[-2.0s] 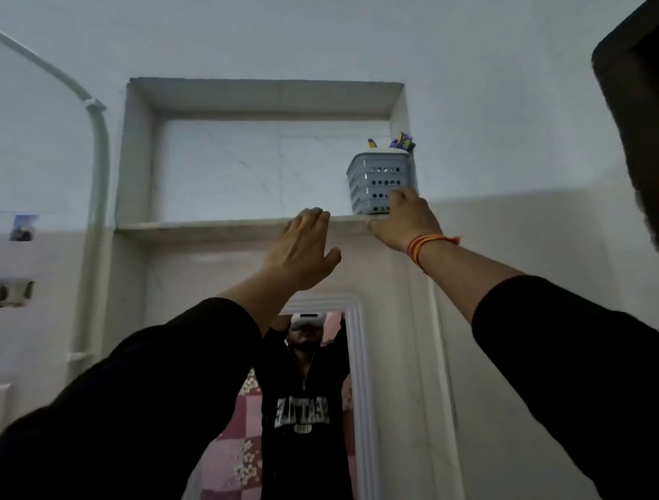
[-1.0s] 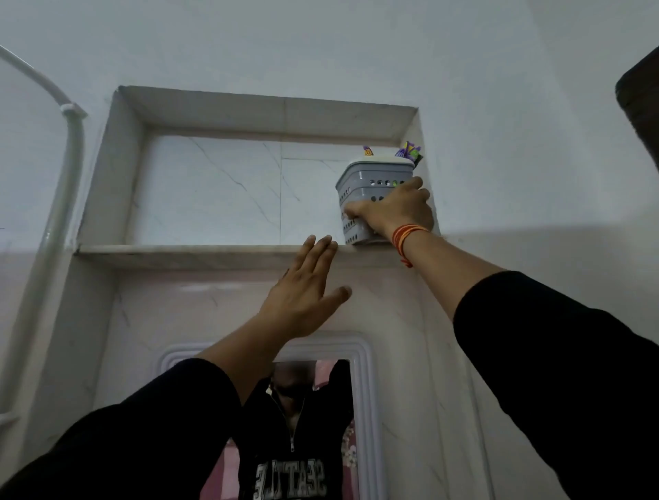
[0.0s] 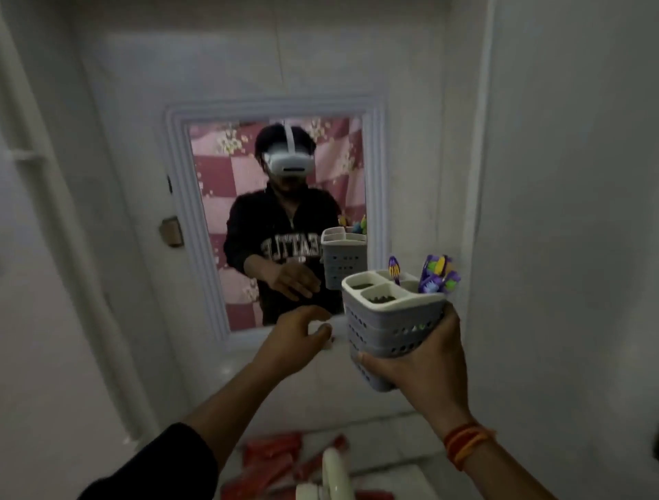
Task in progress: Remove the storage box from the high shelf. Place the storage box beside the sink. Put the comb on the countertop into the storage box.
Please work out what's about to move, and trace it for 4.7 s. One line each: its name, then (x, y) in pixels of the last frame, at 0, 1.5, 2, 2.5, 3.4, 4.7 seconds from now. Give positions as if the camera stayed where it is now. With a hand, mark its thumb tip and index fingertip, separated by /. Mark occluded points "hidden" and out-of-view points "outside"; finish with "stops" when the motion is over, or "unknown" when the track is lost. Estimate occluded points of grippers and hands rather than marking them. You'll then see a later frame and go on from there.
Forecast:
gray perforated storage box: (393, 328) (415, 493) (403, 486) (400, 479) stops
small red toothpaste tube: (375, 495) (395, 426) (405, 442) (415, 458) hidden hidden
small red toothpaste tube: (319, 460) (319, 460) (316, 461) (314, 462) (402, 448) hidden
large red toothpaste tube with white cap: hidden (294, 494) (294, 494) (294, 494) hidden (296, 445)
left hand: (328, 325)/(329, 315) (396, 435)/(388, 430) (414, 455)/(411, 450) (351, 445)/(343, 432) (407, 417)/(403, 424) (301, 439)/(302, 414)
right hand: (358, 360)/(427, 298) outside outside/(420, 486) outside/(418, 485) outside/(413, 480) outside/(406, 497)

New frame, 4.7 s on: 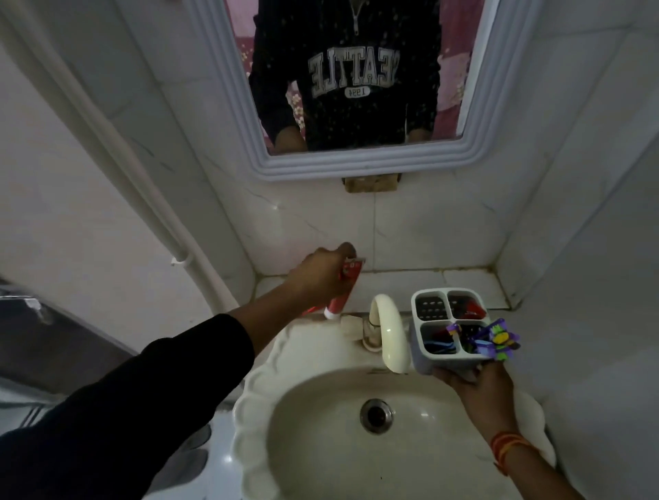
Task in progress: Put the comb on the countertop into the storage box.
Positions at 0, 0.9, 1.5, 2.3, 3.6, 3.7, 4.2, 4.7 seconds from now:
large red toothpaste tube with white cap: (344, 286) (443, 338) (439, 342) stops
small red toothpaste tube: (307, 304) (307, 304) (339, 291) (399, 275) (432, 333) (433, 332) hidden hidden
small red toothpaste tube: (336, 284) (336, 284) (336, 284) (336, 284) (336, 284) (336, 284) (336, 284) (323, 280)
left hand: (350, 281)/(352, 258) (444, 318)/(453, 314) (330, 299)/(339, 283) (394, 277)/(407, 256) (453, 333)/(456, 309) (441, 336)/(447, 310) (391, 275)/(391, 277) (329, 286)/(340, 271)

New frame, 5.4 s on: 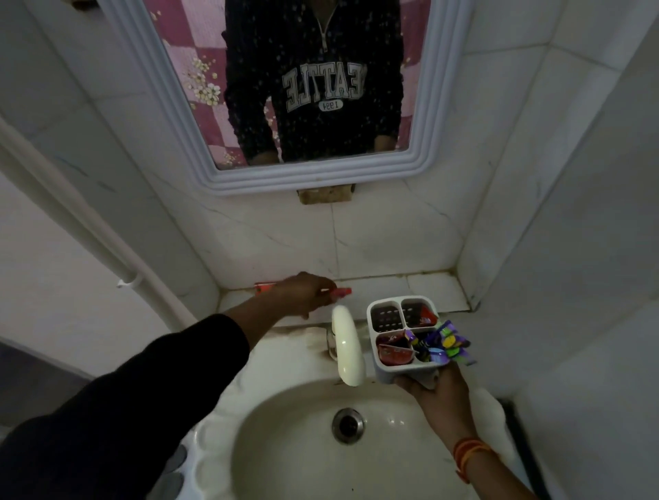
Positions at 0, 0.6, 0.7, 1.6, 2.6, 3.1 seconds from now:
gray perforated storage box: (407, 338) (404, 339) (404, 339) (405, 336) (409, 332) (439, 274)
small red toothpaste tube: (325, 295) (391, 322) (389, 321) (389, 321) hidden hidden
small red toothpaste tube: (270, 286) (270, 286) (270, 286) (326, 282) (393, 314) hidden
left hand: (339, 296)/(333, 294) (410, 316)/(400, 315) (405, 291)/(394, 298) (340, 285)/(334, 278) (408, 277)/(383, 304) (421, 236)/(411, 255)
right hand: (392, 380)/(419, 345) (395, 380)/(418, 350) (393, 381)/(417, 344) (392, 378)/(411, 342) (403, 373)/(417, 347) (439, 304)/(462, 277)

